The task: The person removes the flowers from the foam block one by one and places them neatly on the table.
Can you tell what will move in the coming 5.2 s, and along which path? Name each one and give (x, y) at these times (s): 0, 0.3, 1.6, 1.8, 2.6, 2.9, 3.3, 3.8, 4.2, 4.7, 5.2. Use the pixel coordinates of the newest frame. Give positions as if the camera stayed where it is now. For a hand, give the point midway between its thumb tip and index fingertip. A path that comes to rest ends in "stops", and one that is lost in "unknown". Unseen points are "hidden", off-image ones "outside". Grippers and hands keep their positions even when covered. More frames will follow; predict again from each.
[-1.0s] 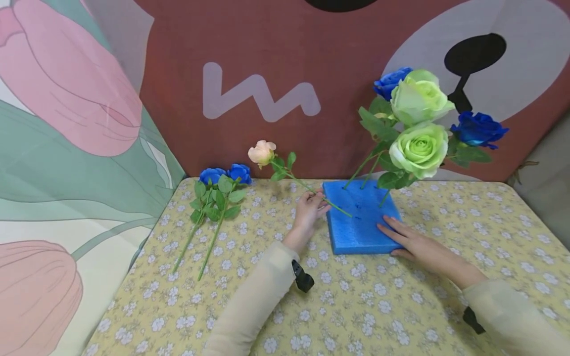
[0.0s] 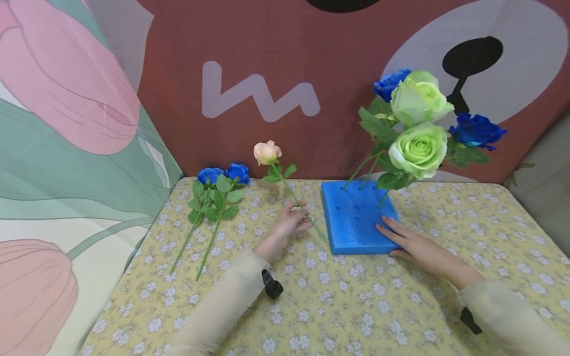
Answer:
peach rose: (280, 175) (277, 175) (263, 184) (263, 187) (252, 198) (252, 199) (254, 202) (270, 204) stops
left hand: (310, 207) (303, 209) (269, 222) (263, 225) (247, 232) (245, 232) (242, 232) (243, 230) (254, 215) (287, 201) (325, 191)

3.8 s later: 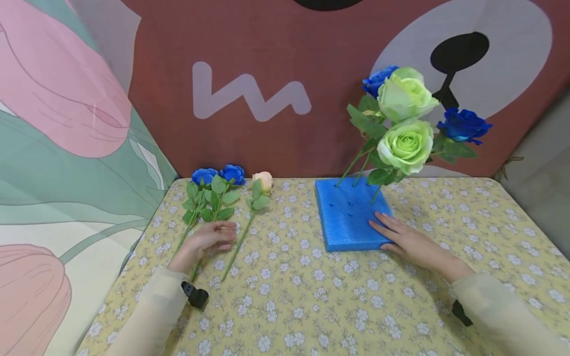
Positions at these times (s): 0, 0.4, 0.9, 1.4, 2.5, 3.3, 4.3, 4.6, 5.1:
light green rose: (380, 120) (380, 120) (380, 120) (380, 120) (380, 122) (382, 136) (293, 141) (295, 138) (284, 133)
left hand: (238, 230) (248, 215) (281, 200) (318, 189) (343, 183) (348, 179) (326, 175) (326, 174) (321, 171)

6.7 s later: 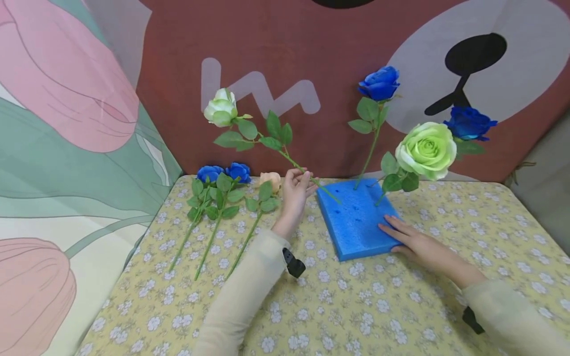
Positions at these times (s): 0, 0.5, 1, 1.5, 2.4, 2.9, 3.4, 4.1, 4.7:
light green rose: (260, 136) (274, 152) (279, 166) (285, 176) (288, 196) (289, 206) stops
blue foam block: (358, 219) (358, 219) (358, 219) (358, 219) (358, 219) (358, 219) (358, 219) (377, 223) (377, 222)
left hand: (310, 170) (307, 190) (302, 210) (300, 220) (291, 241) (287, 243) (287, 242) (288, 244) (286, 235)
right hand: (387, 239) (395, 239) (400, 241) (399, 240) (399, 240) (399, 241) (399, 241) (408, 223) (412, 227)

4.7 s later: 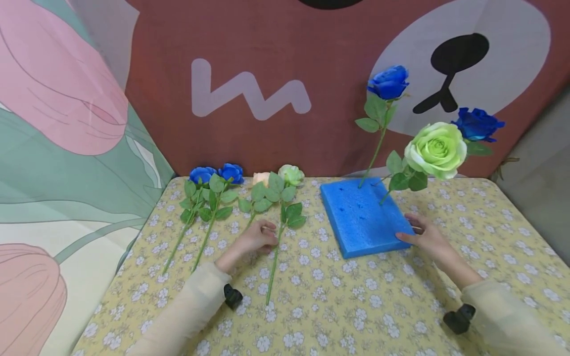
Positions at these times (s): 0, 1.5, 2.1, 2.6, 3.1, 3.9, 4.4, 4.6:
blue rose: (382, 113) (382, 113) (382, 113) (382, 113) (339, 141) (328, 141) (324, 142) (321, 144)
blue foam block: (365, 218) (369, 228) (370, 231) (374, 232) stops
left hand: (279, 234) (339, 189) (348, 191) stops
right hand: (403, 223) (417, 225) (417, 217) (416, 209) (411, 211) unknown

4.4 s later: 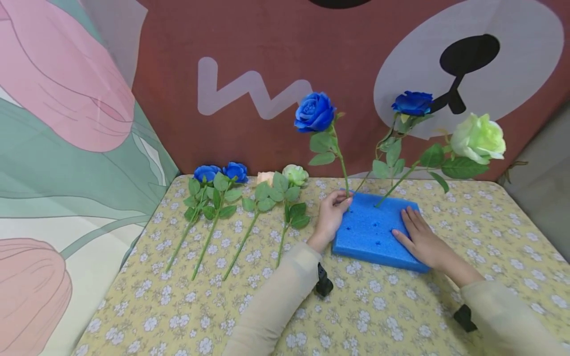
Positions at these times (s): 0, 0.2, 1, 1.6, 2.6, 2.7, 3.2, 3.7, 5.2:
blue rose: (330, 142) (326, 143) (310, 148) (312, 147) (288, 159) (289, 156) (277, 147) (285, 151) (319, 185)
left hand: (355, 195) (355, 195) (350, 197) (351, 195) (343, 195) (343, 195) (338, 185) (327, 194) (332, 239)

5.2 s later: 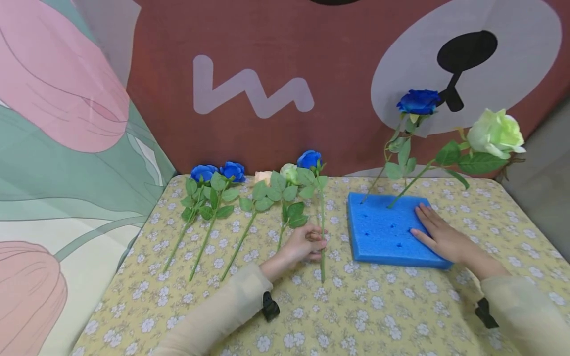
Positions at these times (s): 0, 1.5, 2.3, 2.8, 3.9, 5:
blue rose: (316, 185) (318, 200) (320, 200) stops
left hand: (330, 238) (324, 247) (323, 245) (323, 246) (352, 208) (370, 200)

